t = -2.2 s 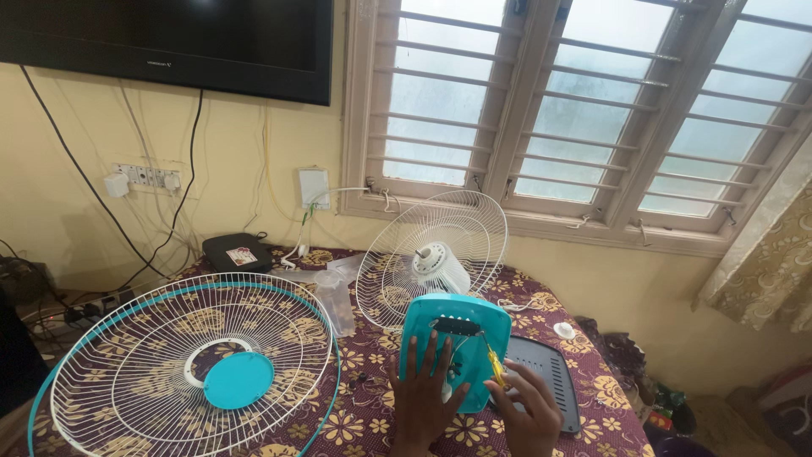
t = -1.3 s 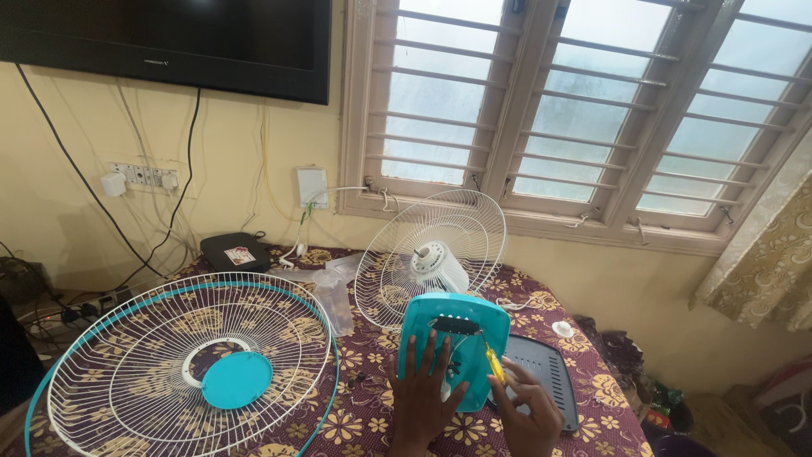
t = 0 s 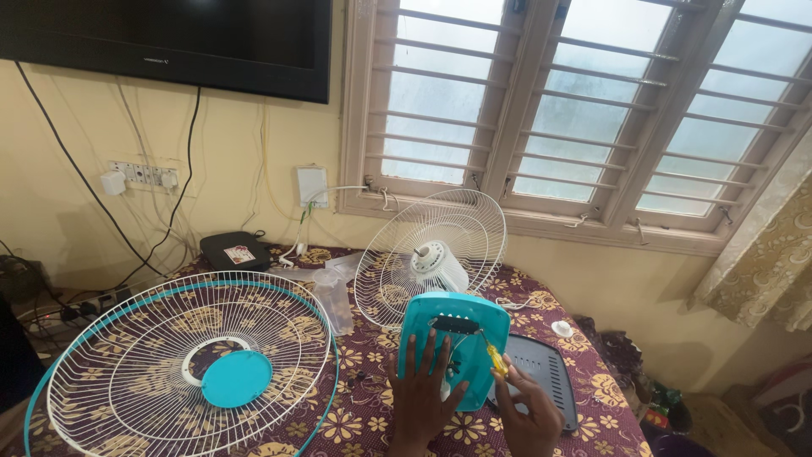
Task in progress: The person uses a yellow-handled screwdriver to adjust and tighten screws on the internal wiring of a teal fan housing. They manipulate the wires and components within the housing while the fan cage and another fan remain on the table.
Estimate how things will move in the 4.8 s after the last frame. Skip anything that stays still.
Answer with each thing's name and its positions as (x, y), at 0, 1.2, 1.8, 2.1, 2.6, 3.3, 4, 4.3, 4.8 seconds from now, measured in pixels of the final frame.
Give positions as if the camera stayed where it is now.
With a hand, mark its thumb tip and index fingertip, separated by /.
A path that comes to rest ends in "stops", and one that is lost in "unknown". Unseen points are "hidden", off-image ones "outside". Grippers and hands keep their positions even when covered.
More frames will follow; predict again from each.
right hand: (499, 379)/(508, 373) (495, 376)/(503, 365) (486, 381)/(502, 377) (490, 383)/(504, 372) (489, 381)/(502, 379) (480, 380)/(495, 387) (493, 377)/(503, 365) (495, 377)/(504, 382) (490, 374)/(508, 402)

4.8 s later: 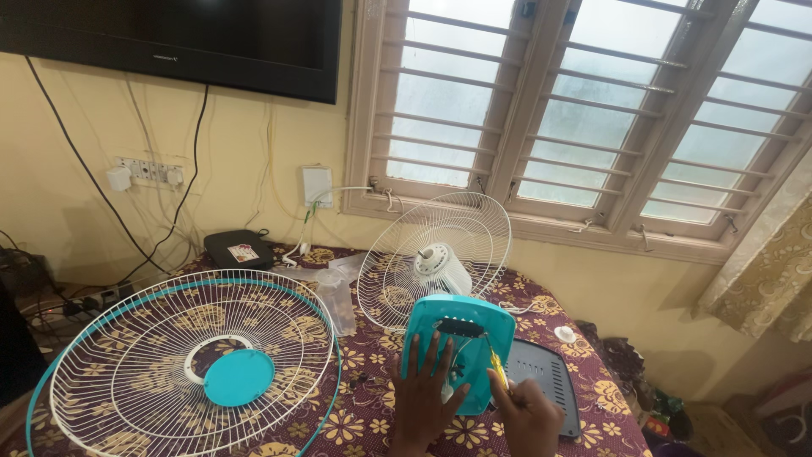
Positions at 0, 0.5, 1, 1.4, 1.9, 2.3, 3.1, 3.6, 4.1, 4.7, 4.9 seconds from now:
right hand: (492, 378)/(510, 406) (489, 371)/(508, 395) (507, 378)/(515, 364) (495, 379)/(508, 393) (502, 374)/(523, 357) (491, 379)/(501, 371) (493, 364)/(512, 393) (498, 372)/(506, 357) (490, 377)/(499, 377) (493, 369)/(502, 380) (494, 367)/(507, 384)

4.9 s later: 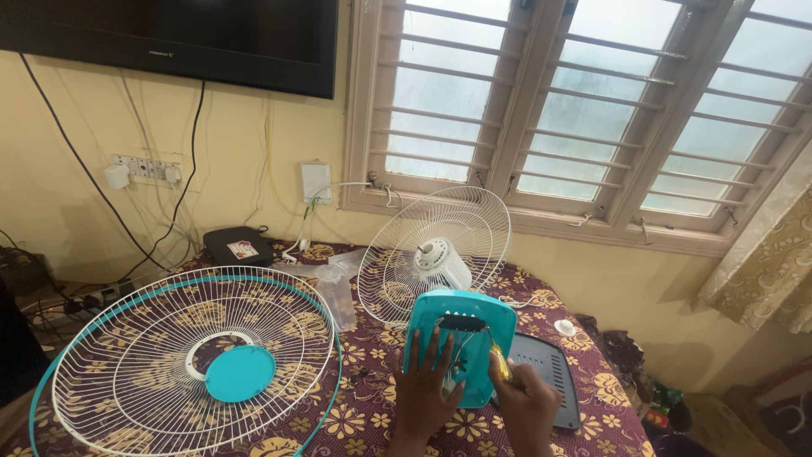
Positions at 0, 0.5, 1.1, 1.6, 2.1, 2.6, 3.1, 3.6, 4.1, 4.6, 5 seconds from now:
right hand: (493, 361)/(506, 378) (499, 363)/(510, 360) (493, 372)/(501, 352) (491, 367)/(501, 358) (493, 362)/(502, 384) (501, 363)/(507, 368) (494, 369)/(499, 354) (489, 364)/(498, 371) (498, 362)/(501, 360) (502, 369)/(509, 350) (493, 368)/(504, 352)

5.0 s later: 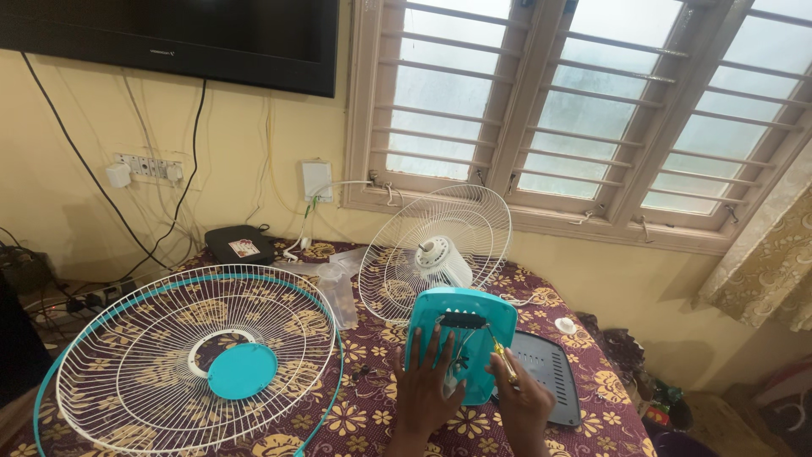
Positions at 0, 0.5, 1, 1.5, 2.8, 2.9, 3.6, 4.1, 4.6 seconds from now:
yellow-handled screwdriver: (504, 359) (513, 355) (471, 383) (477, 389) (436, 413) (437, 413) (441, 413) (448, 398) (472, 382)
left hand: (462, 382)/(449, 334) (463, 382)/(448, 333) (464, 382)/(448, 334) (421, 376)/(419, 351) (361, 406)/(356, 386) (362, 408)/(356, 387) (362, 404)/(358, 388) (362, 412)/(357, 405) (373, 391)/(366, 385)
right hand: (493, 365)/(505, 349) (514, 358)/(517, 350) (472, 400)/(480, 391) (473, 398)/(484, 397) (437, 424)/(437, 405) (437, 424)/(436, 401) (437, 422)/(438, 403) (448, 408)/(453, 382) (473, 397)/(478, 384)

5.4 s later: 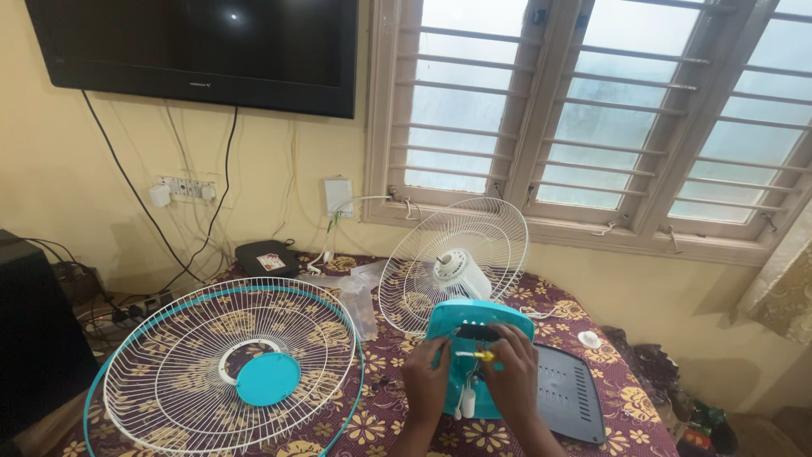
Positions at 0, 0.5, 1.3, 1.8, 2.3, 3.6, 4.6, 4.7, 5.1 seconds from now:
yellow-handled screwdriver: (482, 357) (472, 342) (474, 341) (475, 341) (500, 348) (478, 360) (480, 363) (479, 360) (508, 369)
right hand: (478, 349)/(491, 353) (470, 344)/(484, 347) (468, 341)/(485, 349) (469, 343)/(485, 350) (512, 343)/(499, 351) (470, 363)/(481, 351) (468, 365)/(484, 358) (470, 362)/(486, 357) (496, 366)/(511, 362)

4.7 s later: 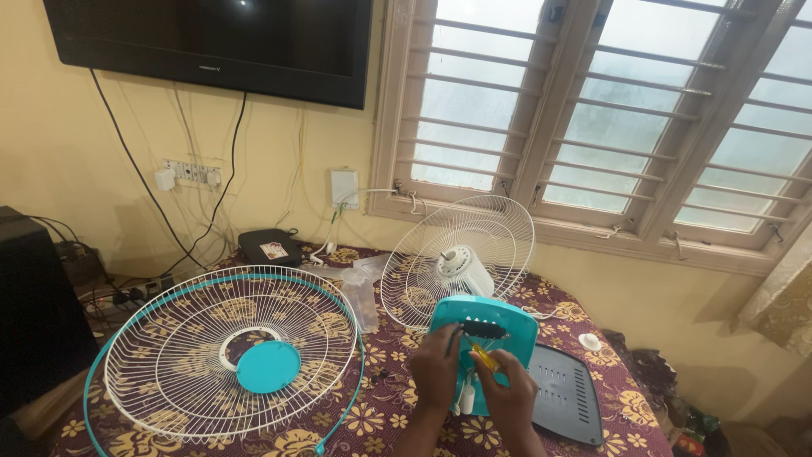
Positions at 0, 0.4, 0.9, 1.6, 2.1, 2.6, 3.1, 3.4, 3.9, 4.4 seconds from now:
yellow-handled screwdriver: (482, 357) (511, 366) (535, 396) (501, 406) (482, 405) (427, 386) (452, 401) (454, 401) (410, 388) (414, 391)
left hand: (459, 333)/(456, 325) (452, 345)/(446, 336) (454, 391)/(456, 377) (460, 402)/(464, 395) (454, 386)/(456, 381) (425, 376)/(436, 383) (477, 397)/(453, 400) (476, 398)/(457, 403) (423, 374)/(418, 386) (426, 376)/(419, 389)
right hand: (473, 359)/(489, 354) (499, 363)/(515, 360) (532, 402)/(528, 388) (485, 416)/(494, 395) (488, 413)/(479, 406) (487, 398)/(483, 386) (484, 390)/(475, 378) (486, 385)/(485, 380) (447, 389)/(453, 354) (432, 371)/(449, 355)

